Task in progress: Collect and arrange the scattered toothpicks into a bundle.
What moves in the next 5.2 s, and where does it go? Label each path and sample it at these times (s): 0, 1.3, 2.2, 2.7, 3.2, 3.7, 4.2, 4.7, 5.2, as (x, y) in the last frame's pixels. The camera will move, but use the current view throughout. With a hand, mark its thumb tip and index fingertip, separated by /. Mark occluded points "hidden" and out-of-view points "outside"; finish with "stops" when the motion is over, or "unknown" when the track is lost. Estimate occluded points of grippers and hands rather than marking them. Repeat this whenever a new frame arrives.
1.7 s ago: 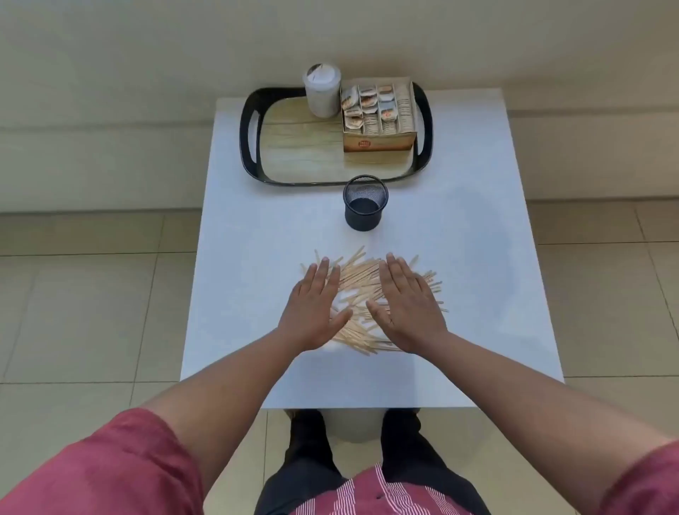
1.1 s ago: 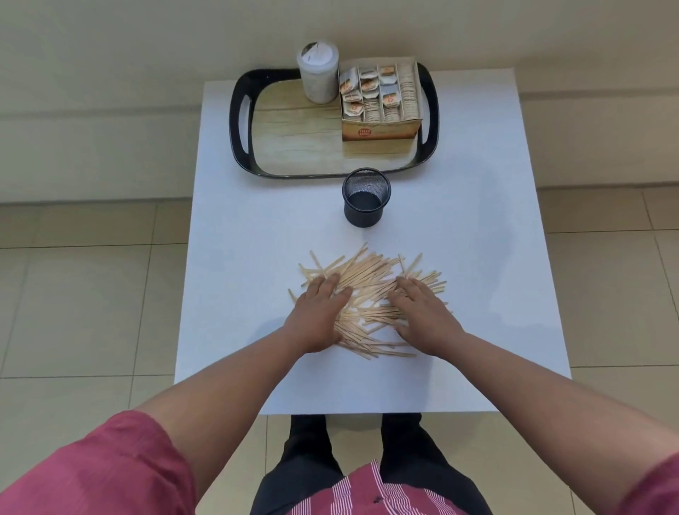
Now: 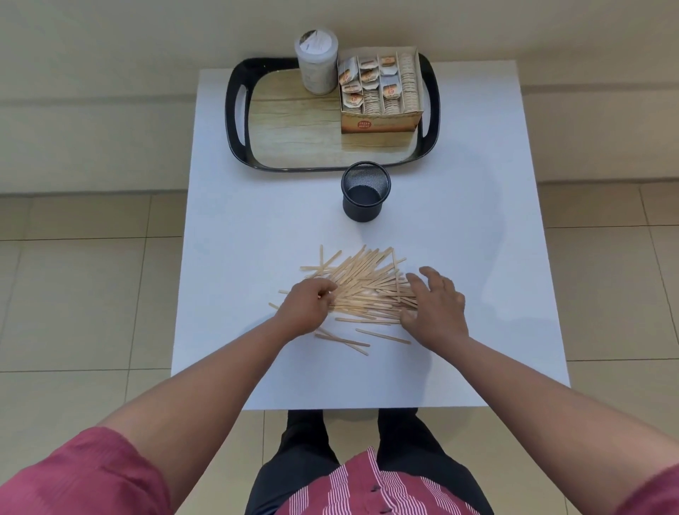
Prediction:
bundle of wooden toothpicks: (342, 297) (364, 307) (339, 311) (349, 309) (350, 287) (361, 267) (368, 259) (372, 268) (357, 283)
left hand: (327, 296)/(335, 296) (378, 290)/(374, 298) (343, 295)/(349, 293) (358, 283)/(360, 292) (349, 276)/(356, 278) (380, 268)/(369, 254) (373, 271)/(374, 256) (373, 288)/(381, 272) (368, 273)/(374, 268)
right hand: (406, 313)/(411, 278) (364, 313)/(361, 309) (409, 296)/(401, 298) (385, 316)/(388, 305) (378, 288)/(375, 295) (369, 269)/(352, 264) (384, 254)/(360, 257) (376, 243)/(379, 234) (368, 259)/(362, 254)

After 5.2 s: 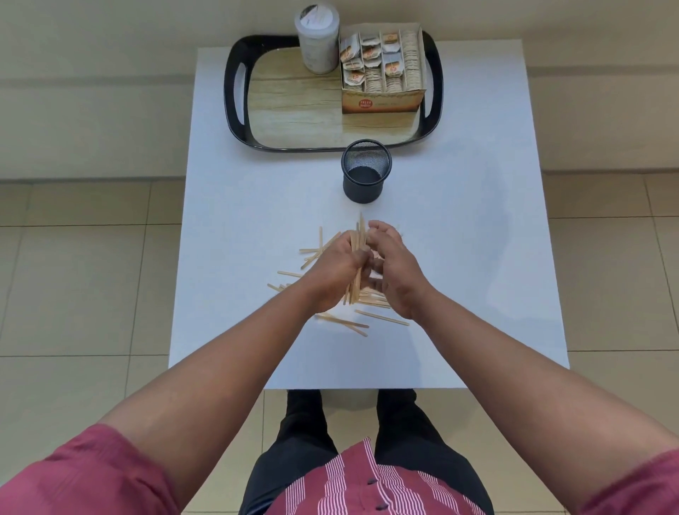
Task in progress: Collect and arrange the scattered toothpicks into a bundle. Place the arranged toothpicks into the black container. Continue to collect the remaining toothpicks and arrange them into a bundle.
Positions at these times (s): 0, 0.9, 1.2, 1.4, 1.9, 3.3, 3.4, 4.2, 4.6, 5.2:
bundle of wooden toothpicks: (356, 262) (371, 242) (376, 235) (376, 245) (361, 160) (363, 174) stops
bundle of wooden toothpicks: hidden hidden hidden hidden hidden hidden hidden hidden (341, 250) (352, 276)
left hand: (367, 250)/(373, 245) (358, 206)/(369, 208) (393, 237)/(386, 223) (370, 232)/(381, 226) (355, 149)/(360, 148) (347, 286)/(341, 251) (342, 279)/(342, 255) (329, 262)/(338, 256) (338, 255)/(341, 259) (359, 270)/(357, 268)
right hand: (367, 236)/(361, 231) (360, 227)/(354, 222) (367, 228)/(365, 222) (368, 231)/(368, 221) (378, 247)/(373, 256) (385, 299)/(386, 269) (392, 292)/(387, 268) (396, 285)/(392, 287) (380, 279)/(378, 271) (355, 287)/(357, 284)

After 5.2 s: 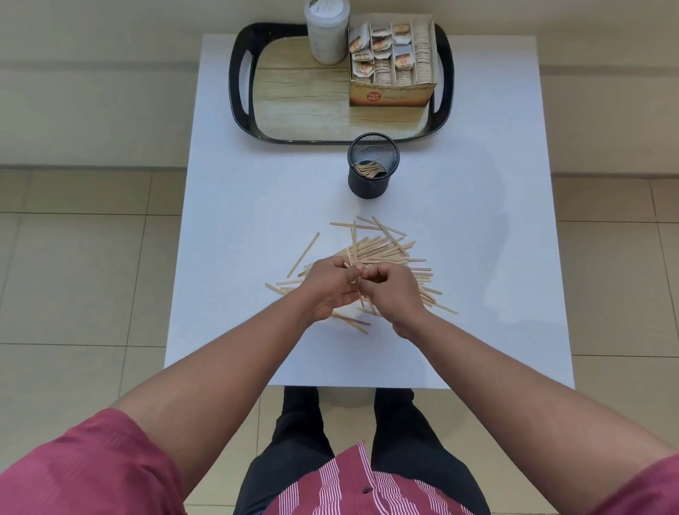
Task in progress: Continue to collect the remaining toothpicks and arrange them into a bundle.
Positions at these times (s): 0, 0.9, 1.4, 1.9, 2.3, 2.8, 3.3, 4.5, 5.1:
bundle of wooden toothpicks: (355, 274) (365, 271) (354, 275) hidden hidden hidden (364, 298) (359, 277) (364, 257)
left hand: (363, 268)/(360, 266) (372, 274)/(381, 269) (362, 293)/(374, 282) (304, 309)/(315, 295) (316, 297)/(318, 297) (321, 273)/(328, 274) (354, 316)/(350, 306) (378, 263)/(371, 275) (374, 258)/(377, 270)
right hand: (358, 285)/(360, 283) (377, 261)/(375, 263) (364, 275)/(361, 268) (402, 312)/(402, 287) (415, 300)/(402, 284) (406, 289)/(394, 283) (418, 302)/(411, 297) (368, 295)/(368, 293) (399, 248)/(387, 254)

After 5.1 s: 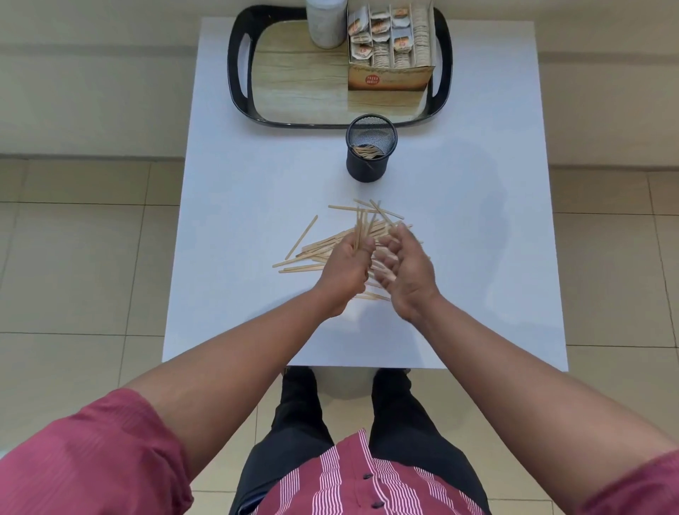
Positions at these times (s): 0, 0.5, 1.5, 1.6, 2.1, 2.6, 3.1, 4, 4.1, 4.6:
bundle of wooden toothpicks: (362, 236) (357, 286) (357, 246) (353, 244) (359, 235) (369, 172) (371, 146) stops
left hand: (371, 237)/(374, 248) (372, 273)/(372, 275) (352, 198)/(358, 237) (358, 200)/(357, 236) (356, 236)/(359, 227) (353, 160)/(366, 160) (347, 133)/(358, 135) (340, 252)/(348, 233) (331, 249)/(330, 222) (324, 251)/(324, 244)
right hand: (395, 227)/(384, 233) (363, 243)/(361, 257) (364, 240)/(352, 257) (362, 247)/(355, 254) (369, 244)/(371, 249) (386, 236)/(387, 248) (387, 239)/(387, 250) (390, 261)/(390, 252) (390, 269)/(394, 252) (398, 270)/(392, 262)

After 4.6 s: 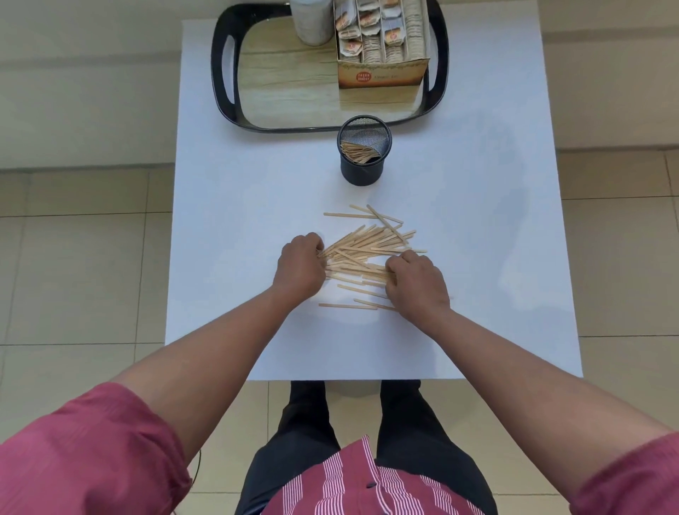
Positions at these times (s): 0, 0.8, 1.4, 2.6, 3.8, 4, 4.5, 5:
bundle of wooden toothpicks: hidden (368, 280) (372, 282) (361, 263) (366, 248) (365, 246) (371, 247) hidden
left hand: (320, 262)/(320, 254) (328, 279)/(340, 273) (347, 285)/(349, 282) (354, 262)/(367, 257) (380, 237)/(375, 232) (373, 244)/(376, 231) (371, 258)/(381, 251) (319, 281)/(319, 274)
right hand: (398, 279)/(393, 269) (396, 296)/(397, 278) (406, 285)/(402, 285) (370, 291)/(374, 288) (376, 249)/(358, 244) (374, 252)/(362, 246) (377, 254)/(366, 248) (404, 304)/(400, 280)

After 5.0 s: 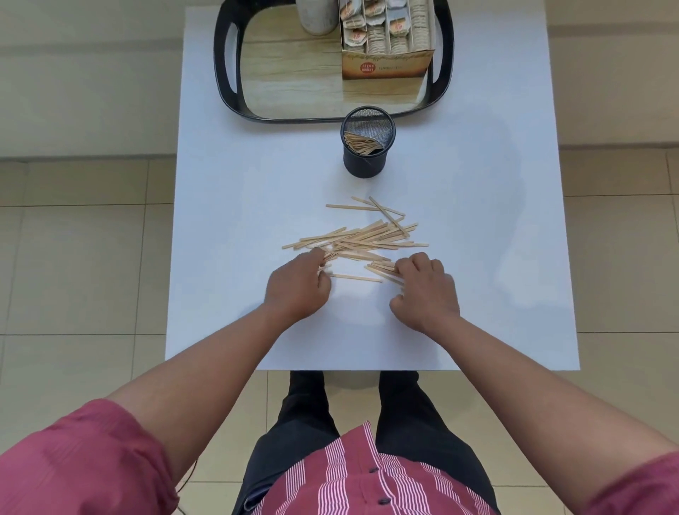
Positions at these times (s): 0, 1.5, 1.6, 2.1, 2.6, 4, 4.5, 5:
bundle of wooden toothpicks: hidden (356, 282) (357, 281) (360, 287) (365, 285) (358, 270) (345, 266) (347, 248)
small bunch of wooden toothpicks: (386, 272) (382, 275) (385, 277) (386, 283) (392, 280) (390, 277) (383, 289) (364, 265)
left hand: (321, 272)/(321, 265) (345, 283)/(346, 283) (346, 281)/(345, 278) (332, 286)/(347, 280) (340, 280)/(351, 278) (335, 278)/(340, 279) (357, 268)/(349, 269) (368, 246)/(367, 253)
right hand: (405, 296)/(401, 272) (410, 278)/(403, 279) (409, 277)/(403, 279) (407, 290)/(403, 291) (407, 293)/(405, 294) (396, 293)/(397, 290) (381, 289)/(387, 287) (362, 255)/(362, 259)

